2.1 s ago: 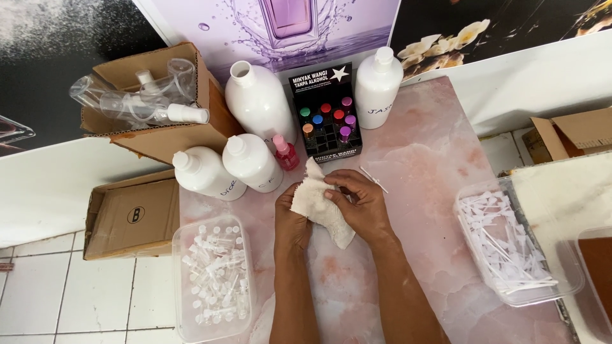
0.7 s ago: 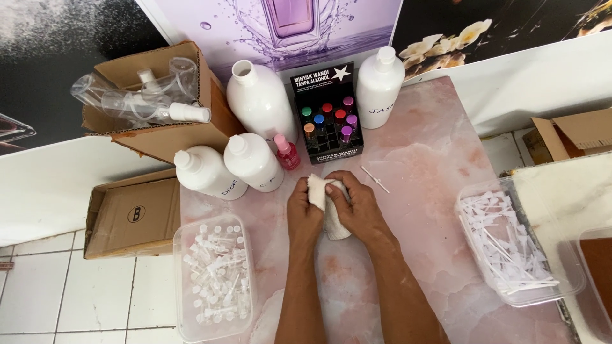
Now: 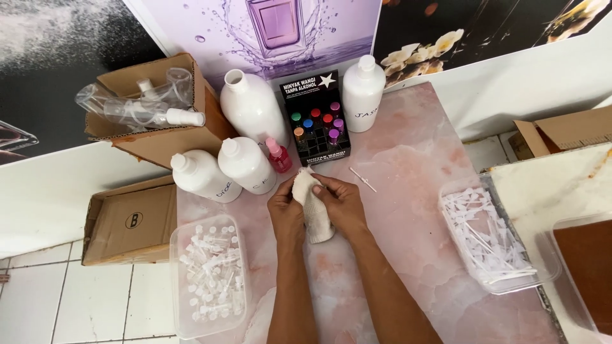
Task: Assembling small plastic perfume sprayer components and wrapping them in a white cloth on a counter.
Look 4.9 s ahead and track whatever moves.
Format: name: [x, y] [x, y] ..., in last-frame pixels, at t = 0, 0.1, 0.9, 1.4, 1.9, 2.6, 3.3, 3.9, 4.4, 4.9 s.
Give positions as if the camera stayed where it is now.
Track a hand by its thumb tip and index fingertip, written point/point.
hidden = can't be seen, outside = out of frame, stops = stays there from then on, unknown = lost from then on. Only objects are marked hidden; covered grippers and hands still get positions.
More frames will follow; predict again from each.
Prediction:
white cloth: [313, 205] [315, 209] [331, 248] stops
small clear vial: [308, 170] [309, 175] [313, 182] [316, 184] stops
small white plastic stopper cap: hidden hidden hidden hidden hidden hidden hidden [401, 198] [332, 174] [330, 176]
left hand: [307, 179]/[304, 173] [304, 180]/[303, 173] [318, 187]/[311, 173] [322, 193]/[315, 178] [318, 183]/[310, 172] [434, 205]/[438, 205] [455, 213]/[462, 205] [393, 202]/[404, 194] [306, 191]/[301, 180] [331, 191]/[309, 176]
right hand: [315, 187]/[311, 176] [317, 186]/[313, 179] [324, 209]/[315, 205] [324, 217]/[322, 216] [324, 205]/[323, 204] [466, 216]/[464, 208] [472, 212]/[469, 205] [406, 201]/[402, 195] [328, 180]/[329, 167] [329, 176]/[329, 165]

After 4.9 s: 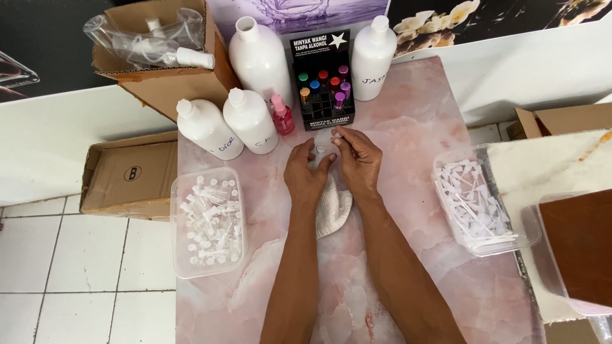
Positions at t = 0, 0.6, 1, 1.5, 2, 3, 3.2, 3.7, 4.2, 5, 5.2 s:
small clear vial: [320, 151] [318, 150] [316, 146] [323, 142] [328, 140] [329, 142] [329, 144] [330, 144] [334, 143] [332, 148] [333, 148]
small white plastic stopper cap: [335, 139] [320, 141] [314, 143] [314, 139] [317, 139] [320, 144] [322, 147] [323, 147] [322, 145] [319, 151] [319, 152]
left hand: [333, 156]/[313, 141] [328, 151]/[319, 137] [325, 146]/[318, 135] [317, 142]/[311, 128] [313, 142]/[313, 132] [317, 146]/[316, 141] [319, 147]/[318, 143] [320, 146]/[320, 147] [316, 143]/[318, 143] [314, 149]/[321, 144] [315, 150]/[321, 146]
right hand: [334, 139]/[335, 127] [325, 141]/[319, 132] [335, 144]/[325, 130] [327, 149]/[325, 136] [332, 145]/[332, 131] [338, 144]/[336, 130] [342, 140]/[336, 132] [341, 139]/[335, 135] [337, 147]/[335, 134] [332, 150]/[332, 138] [332, 152]/[331, 140]

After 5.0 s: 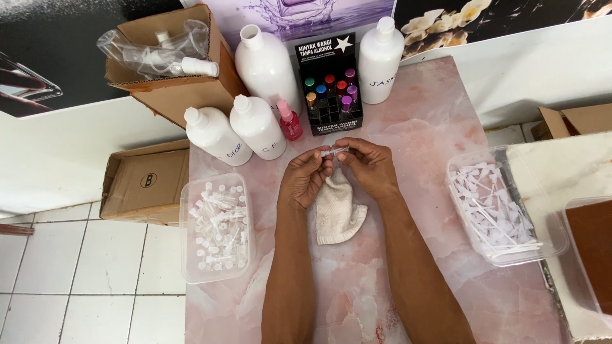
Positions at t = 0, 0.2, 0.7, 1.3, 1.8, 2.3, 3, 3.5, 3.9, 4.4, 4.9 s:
small clear vial: [338, 150] [340, 150] [340, 152] [339, 151] [335, 141] [334, 138] [341, 144] [339, 153] [338, 151] [335, 147] [347, 140]
small white plastic stopper cap: [325, 153] [325, 154] [325, 154] [326, 150] [329, 134] [332, 128] [328, 144] [327, 157] [326, 153] [335, 138] [349, 132]
left hand: [321, 152]/[327, 147] [321, 153]/[328, 148] [321, 153]/[327, 149] [318, 146]/[330, 146] [336, 146]/[332, 135] [333, 142]/[330, 131] [322, 144]/[323, 137] [322, 156]/[325, 151] [322, 151]/[325, 148] [306, 142]/[323, 140] [316, 145]/[326, 140]

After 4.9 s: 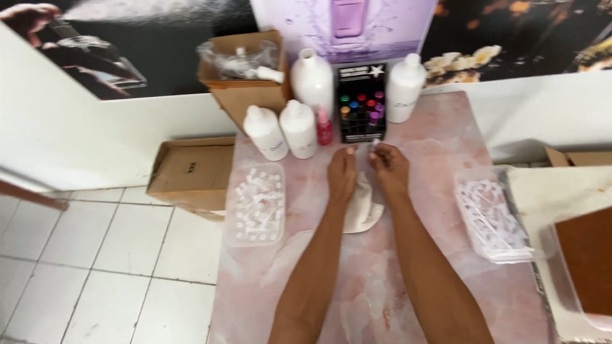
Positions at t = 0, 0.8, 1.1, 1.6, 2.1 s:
left hand: [349, 148]/[357, 146] [255, 192]/[256, 186] [252, 195]/[248, 187] [250, 198]/[249, 193] [293, 212]/[296, 209]
right hand: [371, 154]/[375, 145] [272, 195]/[268, 184] [269, 200]/[262, 189] [270, 211]/[260, 204] [310, 225]/[301, 216]

